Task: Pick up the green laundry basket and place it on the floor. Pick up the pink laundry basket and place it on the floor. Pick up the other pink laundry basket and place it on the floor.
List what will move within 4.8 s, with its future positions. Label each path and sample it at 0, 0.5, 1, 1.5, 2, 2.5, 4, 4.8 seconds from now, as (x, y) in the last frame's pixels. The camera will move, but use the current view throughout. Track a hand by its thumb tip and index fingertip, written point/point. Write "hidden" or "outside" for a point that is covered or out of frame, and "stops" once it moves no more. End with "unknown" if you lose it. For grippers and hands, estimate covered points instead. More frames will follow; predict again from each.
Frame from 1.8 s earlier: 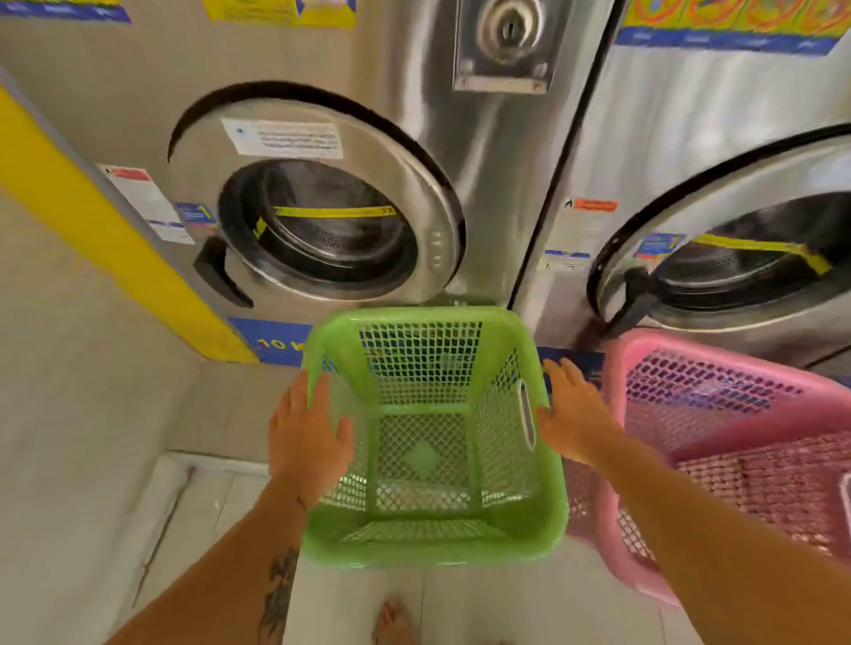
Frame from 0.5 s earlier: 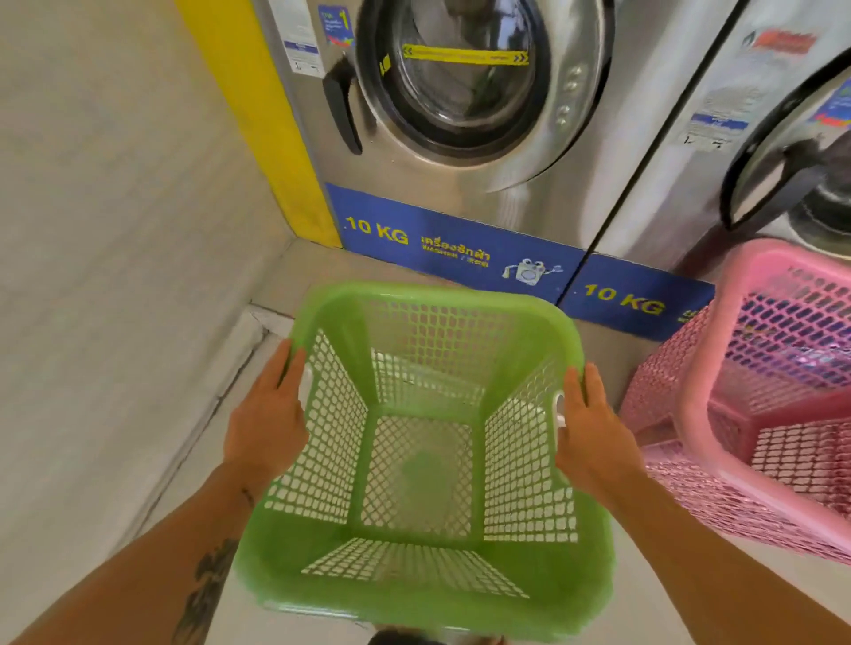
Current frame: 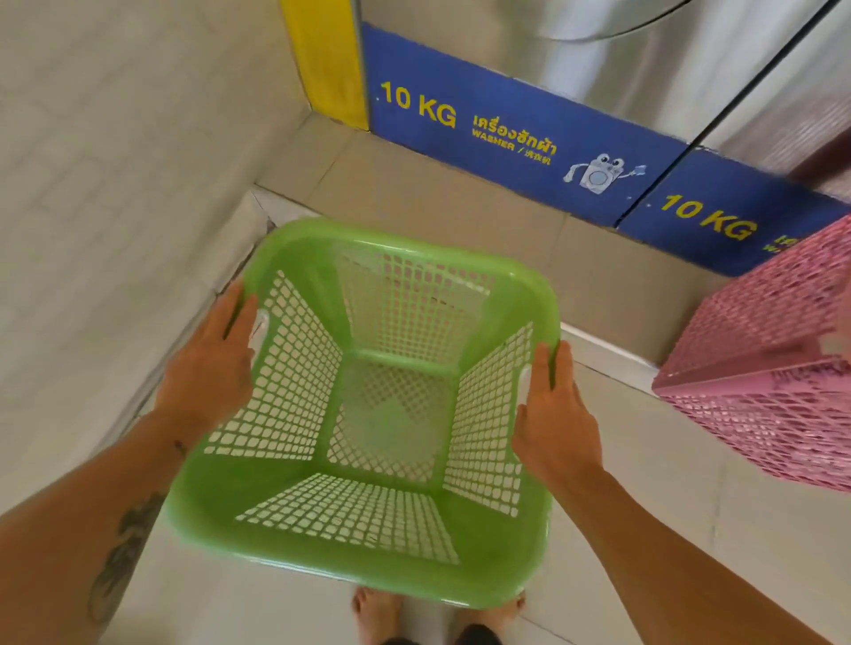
green plastic laundry basket: (379, 412) (421, 330) stops
pink plastic laundry basket: (778, 366) (778, 366) (778, 366) (778, 366) (778, 358) (786, 391) (690, 496) (690, 496)
left hand: (246, 359)/(248, 298) (216, 394)/(241, 332) (652, 344)/(688, 306) outside outside outside outside outside
right hand: (527, 415)/(547, 344) (497, 458)/(518, 389) outside outside outside outside outside outside

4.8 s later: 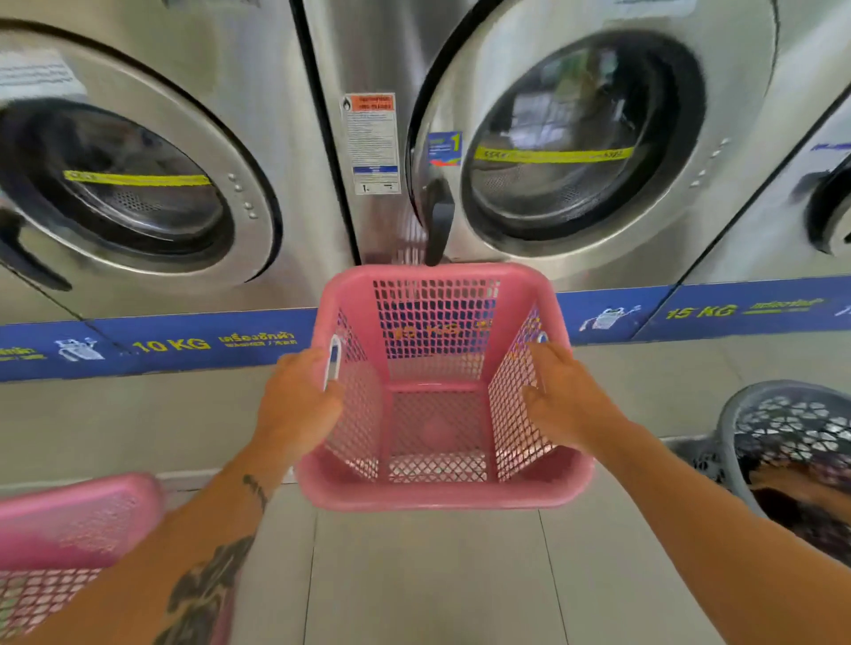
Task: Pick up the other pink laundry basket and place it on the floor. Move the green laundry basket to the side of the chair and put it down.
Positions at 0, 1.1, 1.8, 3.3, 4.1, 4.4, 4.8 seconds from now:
pink plastic laundry basket: (441, 392) (407, 529) (384, 594) (345, 534) (345, 534) hidden hidden
left hand: (329, 388)/(335, 375) (214, 571)/(216, 527) outside/(200, 641) unknown
right hand: (530, 390)/(527, 353) (522, 533)/(504, 455) outside/(459, 582) unknown

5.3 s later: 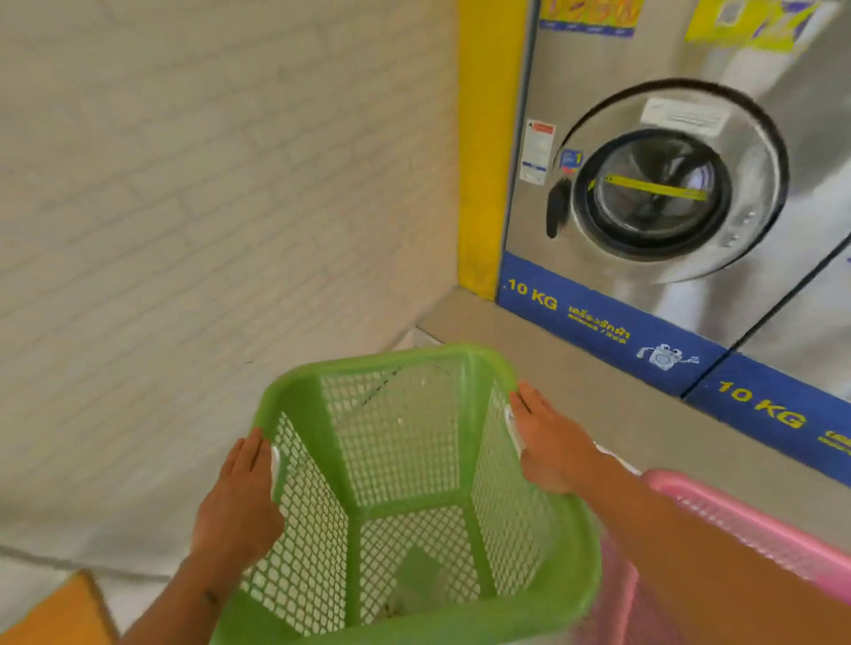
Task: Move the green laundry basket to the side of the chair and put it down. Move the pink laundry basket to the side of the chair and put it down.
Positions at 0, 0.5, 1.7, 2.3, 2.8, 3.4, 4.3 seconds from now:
green plastic laundry basket: (406, 512) outside hidden hidden hidden hidden hidden
right hand: (529, 456)/(512, 390) outside/(300, 616) unknown

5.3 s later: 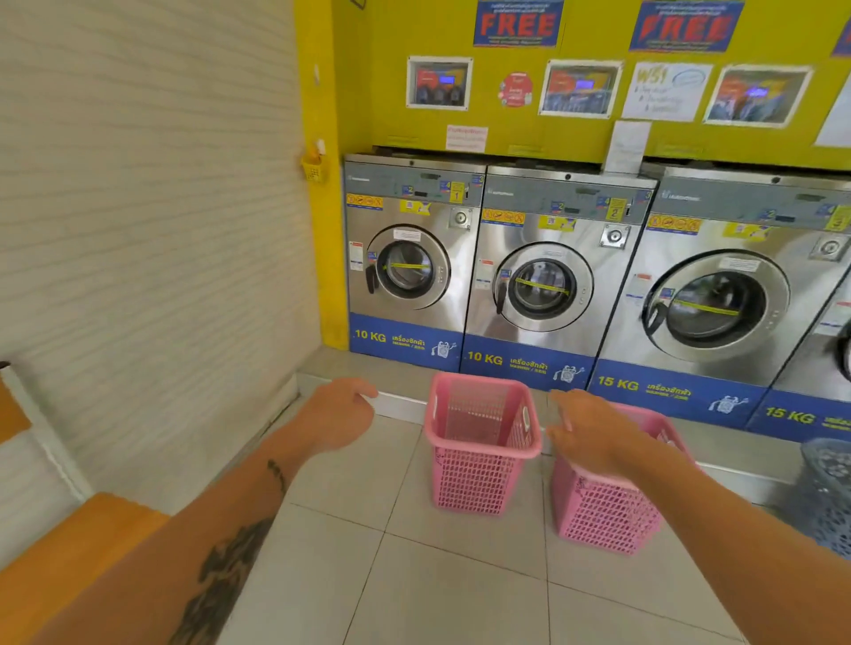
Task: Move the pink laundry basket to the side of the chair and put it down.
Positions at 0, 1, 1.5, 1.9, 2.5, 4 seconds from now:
pink plastic laundry basket: (479, 442) (479, 442) (479, 442) (480, 462) (450, 418) hidden
left hand: (364, 401)/(380, 392) (459, 346)/(448, 335) (438, 399)/(437, 381) (438, 406)/(433, 379) (406, 375)/(397, 349) unknown
right hand: (549, 425)/(542, 415) (555, 350)/(552, 347) (523, 410)/(523, 392) (527, 410)/(522, 388) (503, 354)/(491, 331) unknown

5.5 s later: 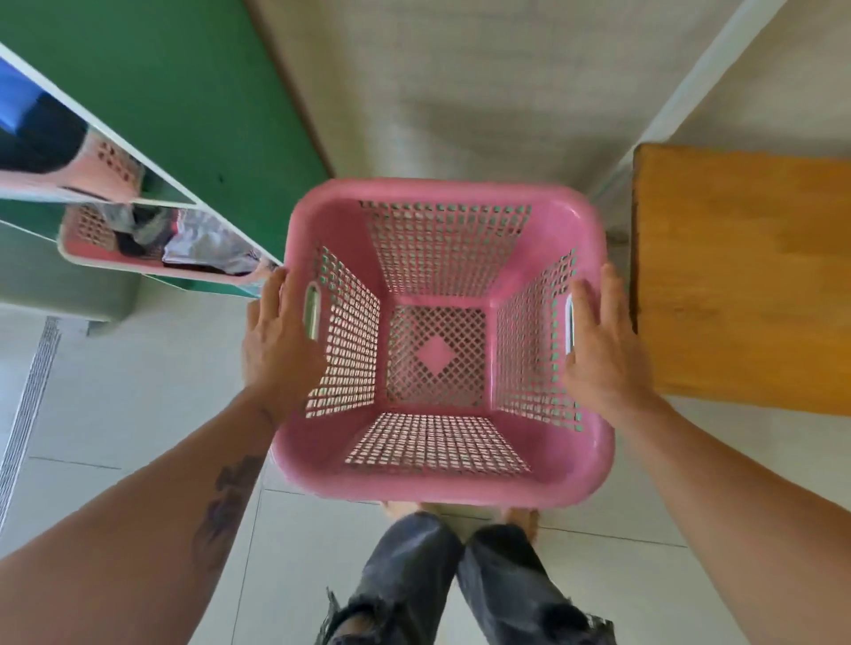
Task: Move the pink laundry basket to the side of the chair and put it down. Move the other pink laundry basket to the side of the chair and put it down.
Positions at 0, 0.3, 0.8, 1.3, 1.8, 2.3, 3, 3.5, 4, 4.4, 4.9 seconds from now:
left hand: (308, 331)/(303, 268) (327, 313)/(356, 286) unknown
right hand: (574, 370)/(577, 289) (686, 380)/(716, 299) unknown

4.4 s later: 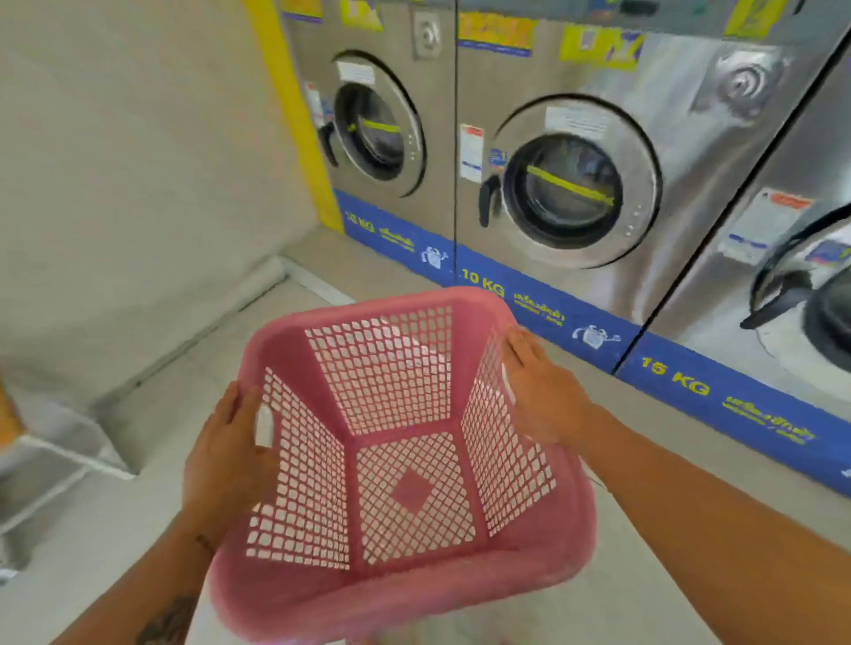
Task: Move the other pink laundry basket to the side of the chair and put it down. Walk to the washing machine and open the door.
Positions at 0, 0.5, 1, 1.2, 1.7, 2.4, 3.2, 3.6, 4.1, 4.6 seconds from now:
pink plastic laundry basket: (406, 465) outside outside outside hidden outside outside outside outside hidden
left hand: (266, 452)/(250, 380) outside unknown
right hand: (508, 403)/(496, 330) outside outside outside outside outside outside outside outside outside

